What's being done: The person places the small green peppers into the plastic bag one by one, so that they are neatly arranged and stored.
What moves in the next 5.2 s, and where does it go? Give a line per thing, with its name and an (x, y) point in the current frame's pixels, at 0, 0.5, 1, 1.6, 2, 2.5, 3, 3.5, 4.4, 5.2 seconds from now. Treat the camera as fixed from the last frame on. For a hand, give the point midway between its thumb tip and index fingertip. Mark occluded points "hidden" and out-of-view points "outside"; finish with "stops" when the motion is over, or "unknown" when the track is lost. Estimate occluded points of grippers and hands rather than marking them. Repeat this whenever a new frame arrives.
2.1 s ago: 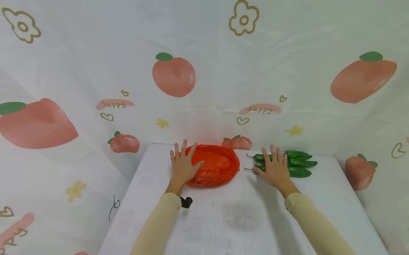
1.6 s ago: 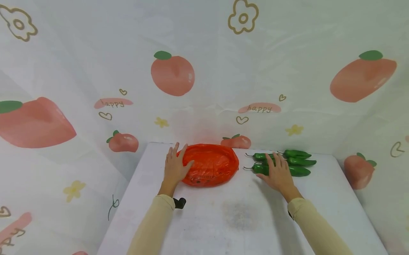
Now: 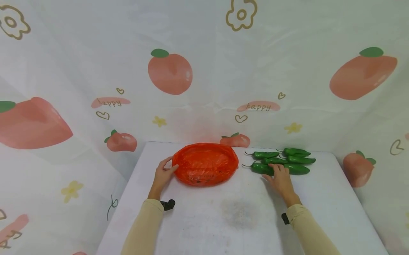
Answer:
small green pepper: (263, 169) (263, 170) (263, 169) (266, 167) (265, 162) (261, 157) (252, 154) (243, 150) (227, 150) (214, 152)
right hand: (266, 171) (267, 172) (267, 173) (270, 169) (270, 164) (264, 159) (254, 155) (245, 152) (228, 151) (215, 153)

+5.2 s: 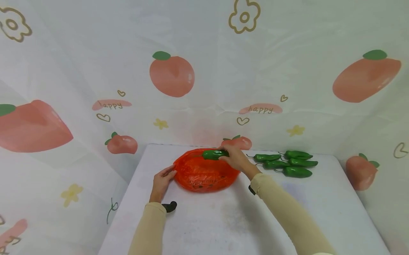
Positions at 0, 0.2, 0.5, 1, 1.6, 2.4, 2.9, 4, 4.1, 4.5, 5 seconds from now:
small green pepper: (215, 154) (212, 156) (210, 157) (204, 160) (203, 162) (204, 160) stops
right hand: (217, 155) (213, 156) (210, 157) (204, 160) (204, 162) (203, 163) (202, 160) (213, 157) (215, 157) (222, 158) (232, 160)

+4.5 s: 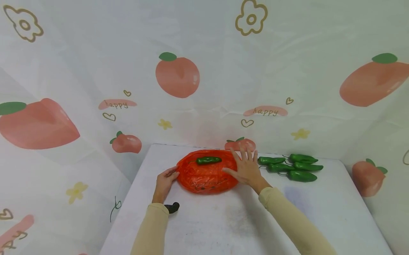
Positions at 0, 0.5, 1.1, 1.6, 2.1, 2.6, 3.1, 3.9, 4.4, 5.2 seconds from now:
small green pepper: (280, 168) (280, 168) (280, 168) (280, 168) (280, 168) (280, 168) (277, 167) (277, 170) (274, 167) (270, 164)
right hand: (226, 160) (235, 162) (247, 162) (257, 165) (266, 166) (272, 167) (276, 168) (274, 171) (272, 169) (269, 166)

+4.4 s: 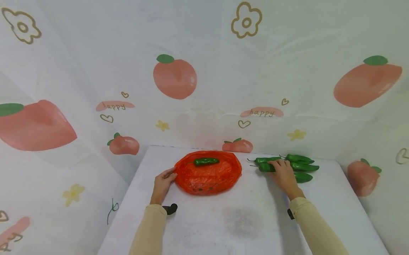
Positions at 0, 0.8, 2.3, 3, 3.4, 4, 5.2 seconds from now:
small green pepper: (270, 167) (266, 164) (247, 159) (235, 165) (228, 167) (218, 168) (206, 164)
right hand: (269, 169) (266, 166) (245, 159) (232, 166) (226, 167) (215, 169) (203, 165)

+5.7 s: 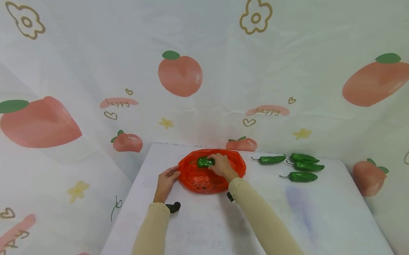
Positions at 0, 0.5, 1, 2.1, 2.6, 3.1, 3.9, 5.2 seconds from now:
right hand: (206, 164) (204, 165) (205, 165) (204, 162) (207, 158) (213, 157) (228, 156) (255, 160)

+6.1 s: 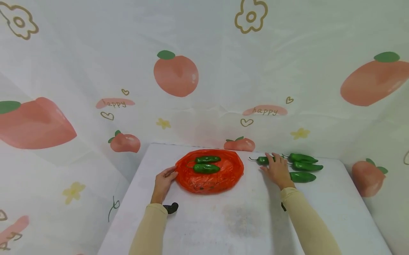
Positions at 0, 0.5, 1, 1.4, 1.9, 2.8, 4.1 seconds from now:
small green pepper: (268, 161) (271, 163) (270, 165) (268, 164) (264, 162) (256, 159) (237, 159)
right hand: (263, 162) (266, 163) (265, 164) (264, 165) (260, 162) (251, 160) (234, 160)

